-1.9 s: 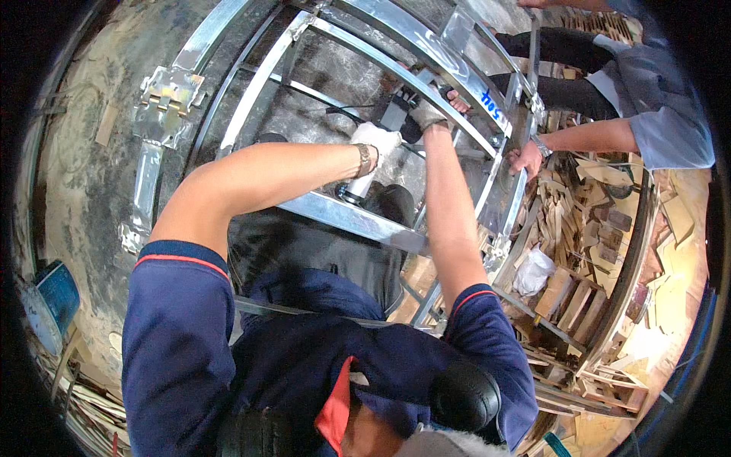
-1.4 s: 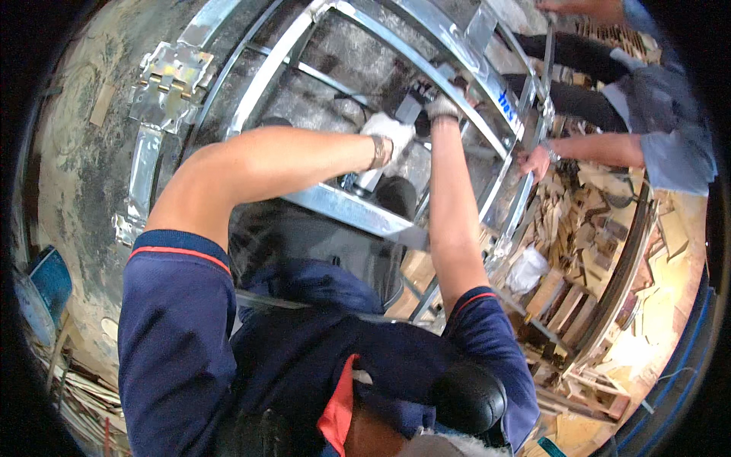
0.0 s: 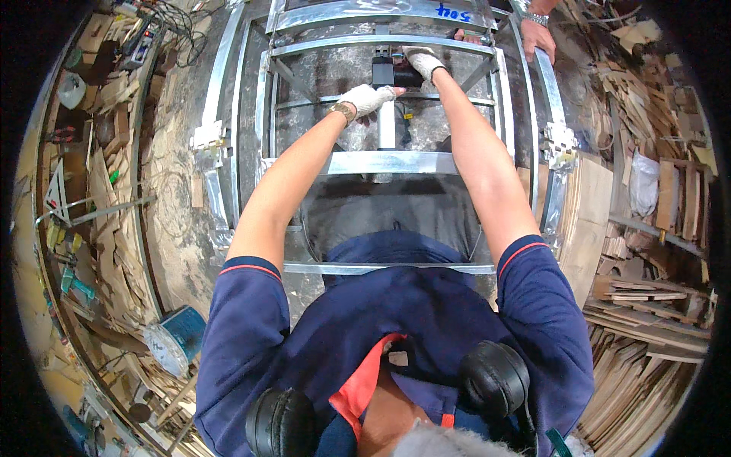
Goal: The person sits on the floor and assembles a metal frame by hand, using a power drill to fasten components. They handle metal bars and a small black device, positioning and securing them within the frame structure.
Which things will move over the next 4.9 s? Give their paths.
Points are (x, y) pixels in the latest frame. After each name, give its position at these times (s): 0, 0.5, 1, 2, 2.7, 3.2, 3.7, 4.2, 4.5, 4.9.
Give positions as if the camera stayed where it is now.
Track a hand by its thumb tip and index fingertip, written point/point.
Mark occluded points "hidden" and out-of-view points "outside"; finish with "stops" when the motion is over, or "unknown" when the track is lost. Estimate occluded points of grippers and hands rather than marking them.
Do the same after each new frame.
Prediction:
black and silver linear actuator: (386, 96) (383, 93) (385, 93) (406, 94) (407, 97) (398, 117) (397, 120) (397, 120) (398, 122) (401, 117)
left hand: (404, 92)/(377, 113) (402, 91)/(375, 112) (401, 92)/(377, 113) (410, 80)/(403, 96) (414, 83)/(405, 99) (401, 77)/(390, 81) (400, 80)/(388, 85) (400, 78)/(391, 83) (400, 80)/(389, 87) (403, 87)/(395, 92)
right hand: (400, 51)/(401, 52) (393, 49)/(395, 55) (393, 50)/(396, 54) (421, 30)/(412, 32) (415, 45)/(412, 50) (410, 65)/(412, 69) (408, 71)/(410, 75) (407, 74)/(410, 77) (406, 72)/(409, 76) (405, 68)/(408, 71)

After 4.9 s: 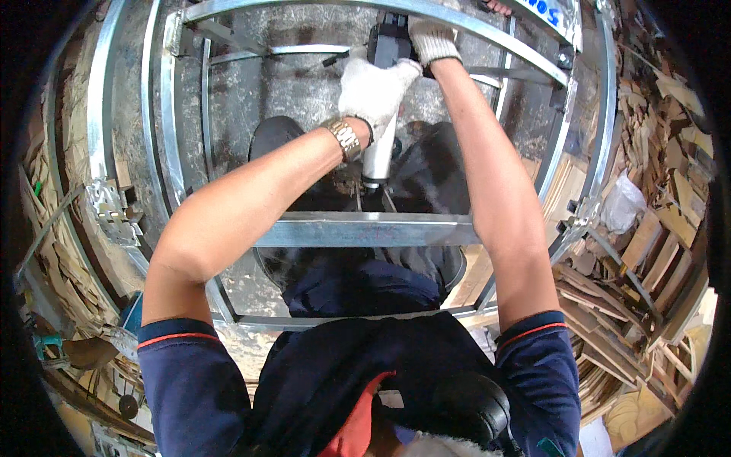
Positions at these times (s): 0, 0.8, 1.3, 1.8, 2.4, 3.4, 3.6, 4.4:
black and silver linear actuator: (387, 89) (392, 84) (392, 83) (391, 82) (390, 85) (380, 82) (376, 71) (362, 54)
left hand: (409, 66)/(393, 66) (416, 67)/(388, 63) (416, 66)/(387, 63) (417, 67)/(390, 65) (414, 63)/(400, 77) (408, 59)/(397, 76) (406, 56)/(395, 72) (391, 62)/(385, 73)
right hand: (401, 16)/(403, 20) (411, 17)/(416, 14) (410, 13)/(416, 9) (405, 14)/(414, 9) (404, 9)/(411, 3) (398, 1)/outside (400, 9)/(404, 12) outside

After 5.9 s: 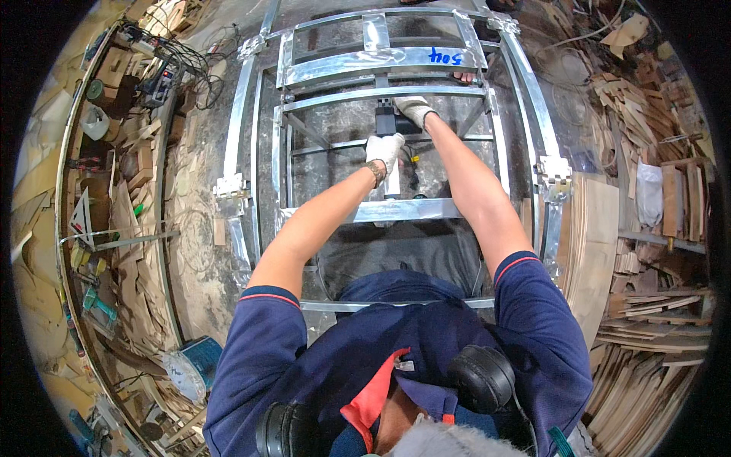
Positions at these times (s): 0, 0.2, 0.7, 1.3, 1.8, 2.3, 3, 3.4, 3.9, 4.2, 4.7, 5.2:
black and silver linear actuator: (388, 141) (388, 140) (388, 137) (394, 138) (398, 140) (406, 137) (405, 138) (404, 139) stops
right hand: (390, 94)/(392, 98) (387, 97)/(391, 101) (391, 90)/(396, 95) (395, 93)/(401, 93) (399, 96)/(403, 96) (413, 90)/(418, 87) (401, 87)/(407, 85) (401, 91)/(407, 90) (409, 96)/(415, 100) stops

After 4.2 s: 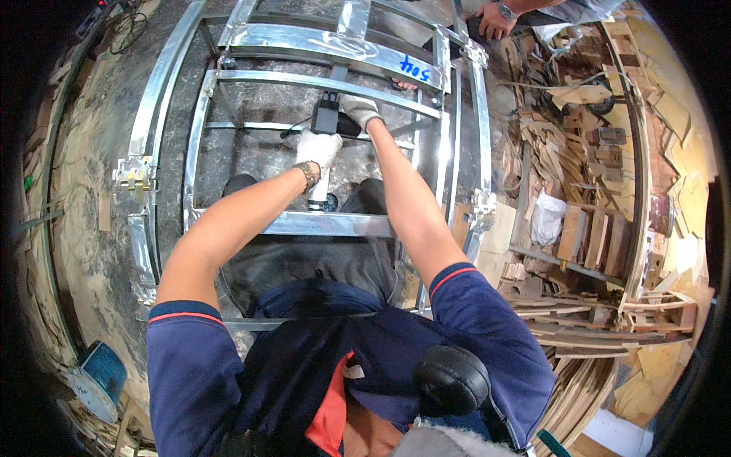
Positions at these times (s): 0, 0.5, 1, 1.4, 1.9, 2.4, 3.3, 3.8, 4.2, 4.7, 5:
black and silver linear actuator: (323, 141) (323, 141) (321, 140) (324, 138) (326, 142) (332, 152) (329, 153) (328, 133) (331, 137) (337, 140) (340, 138)
steel ratchet wrench: hidden hidden hidden hidden hidden hidden hidden (507, 221) (384, 135) (369, 116) (369, 118)
left hand: (336, 138)/(322, 139) (339, 138)/(323, 139) (335, 139)/(317, 137) (337, 139)/(324, 138) (333, 189)/(310, 169) (324, 195)/(306, 185) (329, 195)/(306, 187) (336, 142)/(314, 134) (341, 145)/(319, 142) (347, 146)/(330, 144) (350, 144)/(331, 141)
right hand: (338, 93)/(339, 96) (341, 92)/(343, 94) (341, 93)/(342, 96) (345, 89)/(351, 96) (433, 323)/(416, 311) (365, 250)/(367, 246) (405, 318)/(403, 310) (486, 242)/(474, 249) (396, 151)/(400, 146) (374, 131)/(373, 115) (360, 128)/(363, 111)

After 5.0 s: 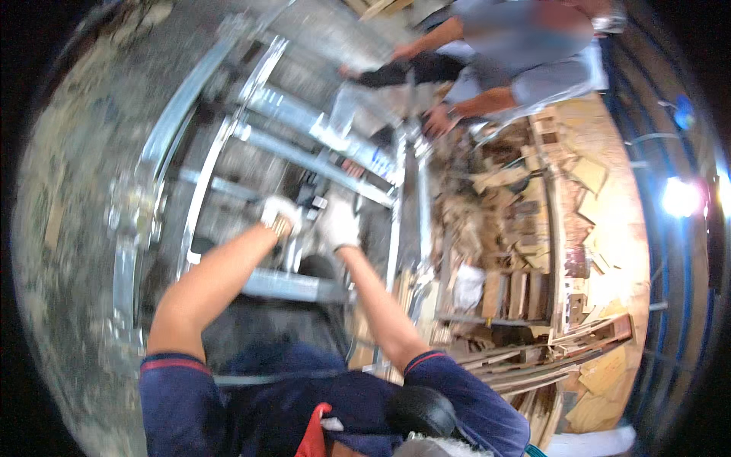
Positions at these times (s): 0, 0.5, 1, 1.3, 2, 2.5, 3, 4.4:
black and silver linear actuator: (302, 215) (306, 211) (300, 214) (297, 212) (291, 201) (291, 198) (288, 201) (293, 214)
steel ratchet wrench: (335, 201) (334, 203) (333, 206) (321, 210) (309, 192) hidden hidden hidden
left hand: (311, 221)/(291, 216) (313, 220)/(292, 211) (311, 216)/(287, 211) (306, 214)/(284, 210) (276, 201)/(268, 196) (290, 213)/(293, 217) (286, 215)/(288, 221) (302, 214)/(304, 217)
right hand: (326, 208)/(328, 194) (331, 204)/(331, 194) (338, 225)/(333, 214) (324, 223)/(320, 214) (298, 195)/(296, 200) (304, 197)/(301, 204) (275, 191)/(279, 188) (301, 184)/(296, 190)

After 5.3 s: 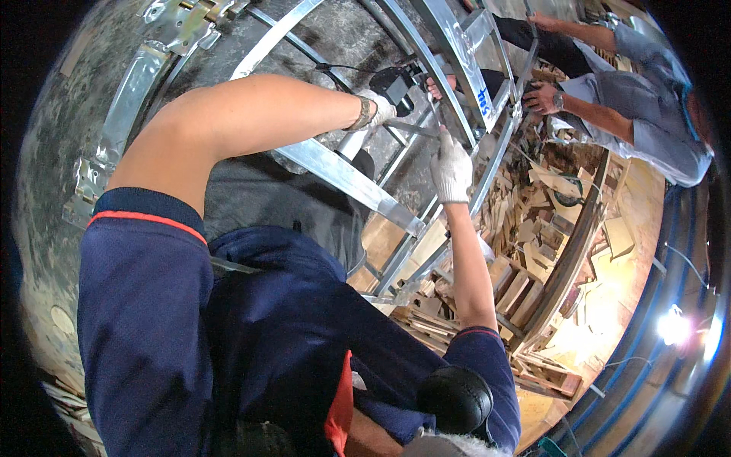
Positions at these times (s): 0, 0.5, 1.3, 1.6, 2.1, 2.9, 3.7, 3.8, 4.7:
black and silver linear actuator: (379, 110) (377, 103) (376, 103) (374, 105) (371, 104) (366, 106) (362, 106) (363, 106) (353, 105)
steel ratchet wrench: (435, 112) (437, 104) (422, 103) (417, 108) (421, 113) (419, 120) (374, 129) (368, 130) (368, 130)
left hand: (391, 120)/(384, 121) (388, 123)/(384, 123) (384, 120)/(380, 124) (382, 116)/(377, 120) (382, 119)/(379, 121) (377, 119)/(374, 119) stops
right hand: (438, 154)/(443, 119) (439, 157)/(446, 123) (427, 154)/(433, 120) (428, 148)/(431, 116) (422, 151)/(426, 118) (420, 149)/(426, 119) (398, 111)/(400, 111) (406, 98)/(406, 101) (389, 76)/(392, 79)

